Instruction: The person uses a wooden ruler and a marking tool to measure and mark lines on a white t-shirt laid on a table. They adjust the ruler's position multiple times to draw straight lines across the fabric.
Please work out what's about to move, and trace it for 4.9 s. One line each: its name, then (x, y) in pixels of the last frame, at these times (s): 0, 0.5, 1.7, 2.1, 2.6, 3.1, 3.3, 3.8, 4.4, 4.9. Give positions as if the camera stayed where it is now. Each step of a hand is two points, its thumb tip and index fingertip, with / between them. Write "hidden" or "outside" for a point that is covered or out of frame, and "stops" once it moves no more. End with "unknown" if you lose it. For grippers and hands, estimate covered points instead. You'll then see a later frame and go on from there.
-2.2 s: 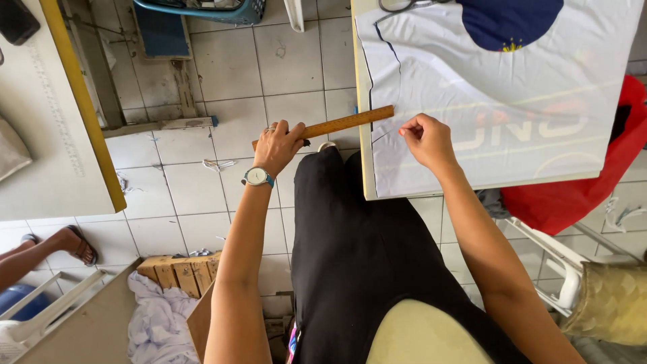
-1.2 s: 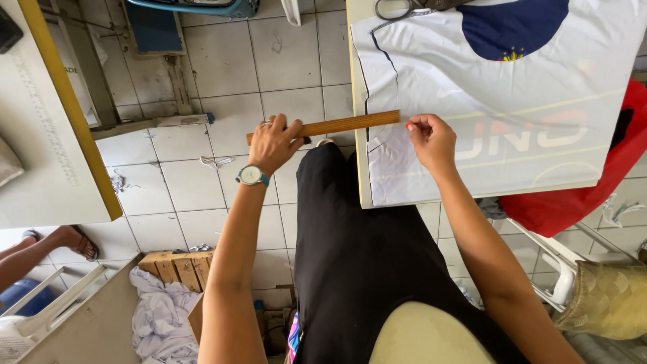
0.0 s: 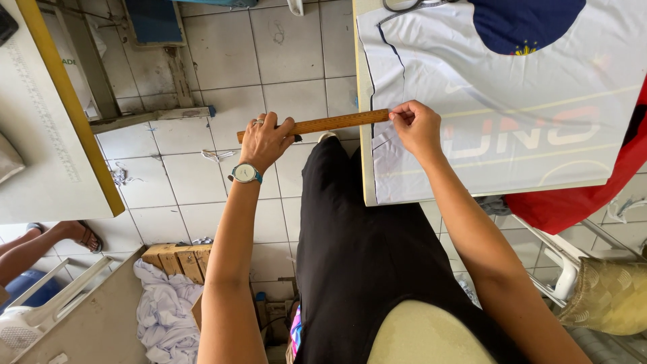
wooden ruler: (313, 125) (309, 117) outside outside (301, 84) (305, 80) (305, 80) (305, 79) (304, 60) (302, 37)
small orange marking tool: (391, 115) (409, 119) hidden hidden (439, 98) (411, 75) (399, 68) (389, 62) (409, 69) (407, 48)
left hand: (294, 134)/(288, 125) (287, 131)/(281, 121) (370, 24)/(367, 21) (349, 47)/(345, 39) (280, 98)/(271, 84) (284, 91)/(278, 78) (283, 91)/(277, 78) (282, 89)/(277, 76) (280, 76)/(272, 61) (279, 51)/(272, 35)
right hand: (394, 115)/(394, 113) (414, 119)/(412, 110) (400, 101)/(399, 100) (384, 151)/(381, 151) (441, 94)/(438, 94) (416, 74)/(414, 71) (404, 68)/(404, 63) (389, 61)/(390, 61) (418, 71)/(413, 69) (413, 47)/(411, 43)

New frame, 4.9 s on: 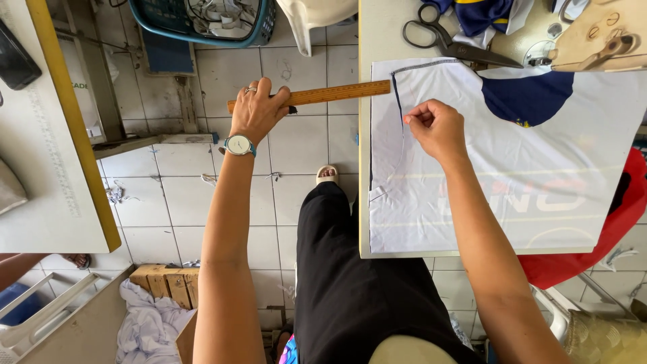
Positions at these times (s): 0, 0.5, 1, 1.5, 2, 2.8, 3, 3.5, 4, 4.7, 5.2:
wooden ruler: (309, 96) (309, 96) (307, 95) (305, 93) (287, 211) (393, 223) (392, 219) (402, 233) (393, 216) (348, 56) outside
small orange marking tool: (407, 119) (395, 89) (392, 87) (400, 122) hidden hidden hidden hidden hidden (457, 19) (448, 29)
left hand: (287, 107)/(281, 93) (286, 106)/(281, 92) (284, 104)/(278, 90) (282, 108)/(272, 96) (289, 240)/(287, 246) (365, 237)/(372, 226) (367, 235)/(374, 222) (371, 244)/(371, 232) (363, 240)/(365, 229) (314, 92)/(315, 74) outside
right hand: (413, 119)/(412, 116) (401, 90)/(398, 85) (397, 85)/(395, 83) (405, 118)/(408, 121) (419, 268)/(414, 269) (466, 255)/(456, 253) (475, 254)/(474, 249) (474, 249)/(471, 250) (483, 240)/(480, 237) (458, 25)/(470, 5) (434, 63)/(446, 46)

